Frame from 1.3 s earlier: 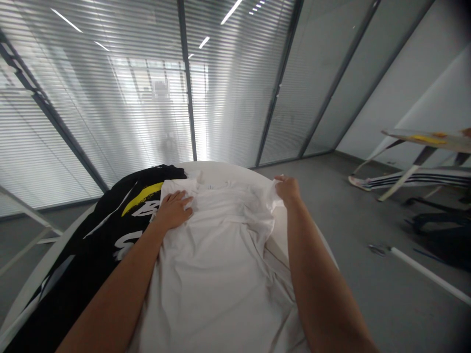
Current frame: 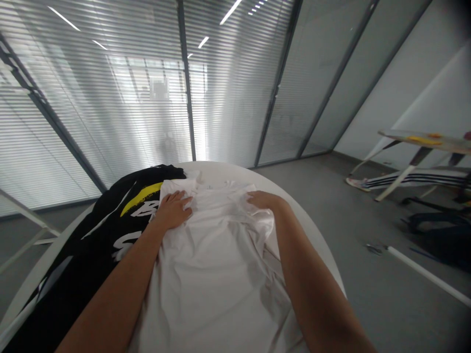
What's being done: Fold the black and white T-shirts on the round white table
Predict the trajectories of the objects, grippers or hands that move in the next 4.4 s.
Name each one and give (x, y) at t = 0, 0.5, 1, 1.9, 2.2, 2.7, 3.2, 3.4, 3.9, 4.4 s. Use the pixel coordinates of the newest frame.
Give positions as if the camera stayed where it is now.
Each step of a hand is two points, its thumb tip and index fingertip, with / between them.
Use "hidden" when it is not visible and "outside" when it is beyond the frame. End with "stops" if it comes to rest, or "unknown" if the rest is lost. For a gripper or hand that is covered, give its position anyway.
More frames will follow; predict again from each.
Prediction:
white T-shirt: (217, 265) (217, 264) (217, 263) (214, 263) (209, 263) (206, 264) (204, 266) (202, 268) (191, 275) (190, 275)
left hand: (189, 208)/(191, 198) (190, 207)/(190, 198) (190, 205)/(189, 199) (191, 199)/(193, 192) (190, 180)/(196, 174) (187, 181)/(196, 182) (188, 187)/(190, 178) (184, 186)/(186, 177) (165, 189)/(166, 179) (164, 191)/(159, 184)
right hand: (246, 201)/(244, 193) (252, 195)/(255, 192) (246, 192)/(245, 181) (238, 184)/(234, 174) (213, 198)/(199, 182) (205, 207)/(198, 191) (202, 213)/(200, 207) (197, 212)/(194, 206) (168, 219)/(169, 217) (158, 251)/(151, 238)

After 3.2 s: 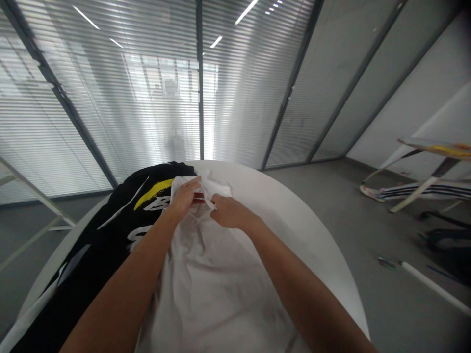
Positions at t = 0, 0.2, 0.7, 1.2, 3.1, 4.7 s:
white T-shirt: (215, 265) (213, 266) (201, 272) (201, 272) (199, 260) (190, 278)
left hand: (201, 185)/(203, 176) (198, 183)/(199, 175) (179, 186)/(179, 175) (177, 187)/(172, 180) (180, 190)/(175, 179) (183, 211)/(167, 198)
right hand: (215, 212)/(212, 206) (210, 210)/(207, 204) (181, 215)/(181, 213) (173, 246)/(166, 232) unknown

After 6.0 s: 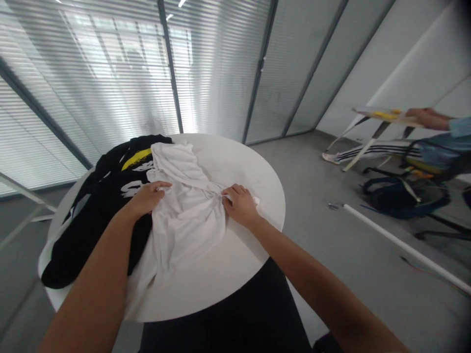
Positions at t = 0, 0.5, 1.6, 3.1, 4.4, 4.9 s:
white T-shirt: (188, 206) (181, 207) (182, 205) (183, 206) (181, 208) (181, 214)
left hand: (164, 196)/(171, 187) (160, 195)/(167, 187) (178, 202)/(184, 202) (175, 197)/(172, 194) (180, 246)/(188, 241) (163, 256)/(168, 249)
right hand: (226, 198)/(222, 196) (205, 204)/(200, 204) (210, 228)/(210, 216) (223, 221)/(212, 216) (214, 240)/(207, 257) (204, 264)/(194, 251)

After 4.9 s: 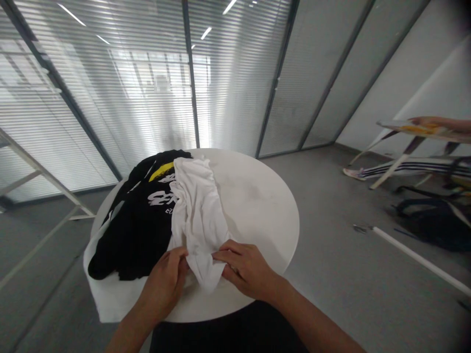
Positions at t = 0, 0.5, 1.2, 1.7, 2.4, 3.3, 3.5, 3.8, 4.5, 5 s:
white T-shirt: (200, 224) (202, 230) (205, 249) (206, 249) (210, 249) (208, 241) (208, 240) (209, 237) (207, 225) (207, 225)
left hand: (183, 260)/(188, 255) (170, 273)/(172, 265) (176, 258)/(171, 268) (188, 227)/(190, 219) (184, 185)/(182, 188) (187, 183)/(185, 182) (188, 182)/(185, 180) (188, 181)/(184, 179) (191, 174)/(188, 172) (187, 173)/(186, 168)
right hand: (219, 272)/(211, 259) (242, 276)/(226, 257) (227, 247)/(219, 240) (224, 245)/(218, 232) (225, 186)/(224, 185) (215, 183)/(219, 184) unknown

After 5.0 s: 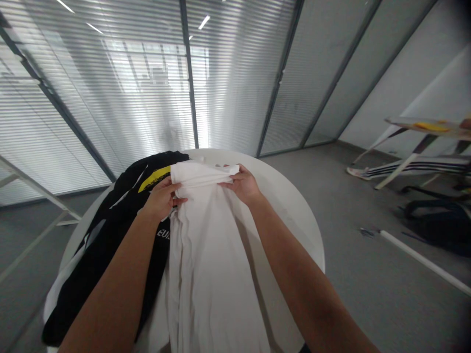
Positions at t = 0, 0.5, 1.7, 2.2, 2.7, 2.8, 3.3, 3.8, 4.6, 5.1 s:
white T-shirt: (210, 255) (211, 256) (213, 268) (212, 264) (212, 265) (212, 265) (213, 265) (213, 263) (217, 262) (217, 263)
left hand: (184, 185)/(182, 178) (180, 183)/(175, 174) (190, 200)/(181, 195) (189, 190)/(188, 182) (185, 190)/(178, 190) (186, 188)/(180, 196) (191, 194)/(186, 189) (188, 192)/(182, 186) (177, 198)/(184, 190) (204, 194)/(204, 184)
right hand: (230, 177)/(235, 171) (234, 183)/(240, 183) (228, 200)/(231, 194) (231, 182)/(227, 179) (227, 191)/(228, 184) (222, 195)/(225, 185) (224, 197)/(229, 192) (226, 188)/(226, 184) (242, 191)/(238, 189) (214, 189)/(212, 181)

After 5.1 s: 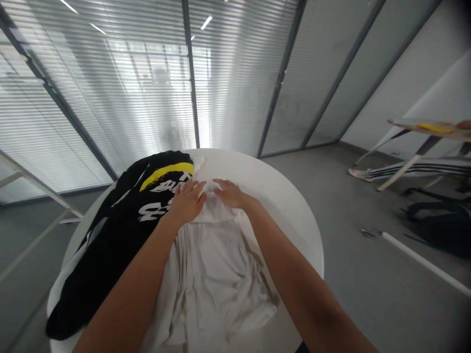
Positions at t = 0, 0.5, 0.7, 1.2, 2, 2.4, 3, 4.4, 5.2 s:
white T-shirt: (217, 263) (217, 262) (218, 260) (217, 226) (217, 221) (216, 221) (218, 223) (215, 197) (219, 212)
left hand: (204, 194)/(205, 184) (194, 200)/(191, 190) (189, 199)/(189, 190) (191, 183)/(190, 178) (191, 196)/(196, 192) (196, 193)/(197, 188) (200, 200)/(200, 191) (187, 191)/(186, 187) (205, 202)/(204, 194)
right hand: (214, 189)/(213, 181) (216, 202)/(216, 195) (228, 204)/(220, 194) (229, 180)/(227, 177) (242, 189)/(233, 186) (228, 207)/(222, 188) (232, 209)/(228, 188) (246, 189)/(244, 183) (239, 194)/(242, 199)

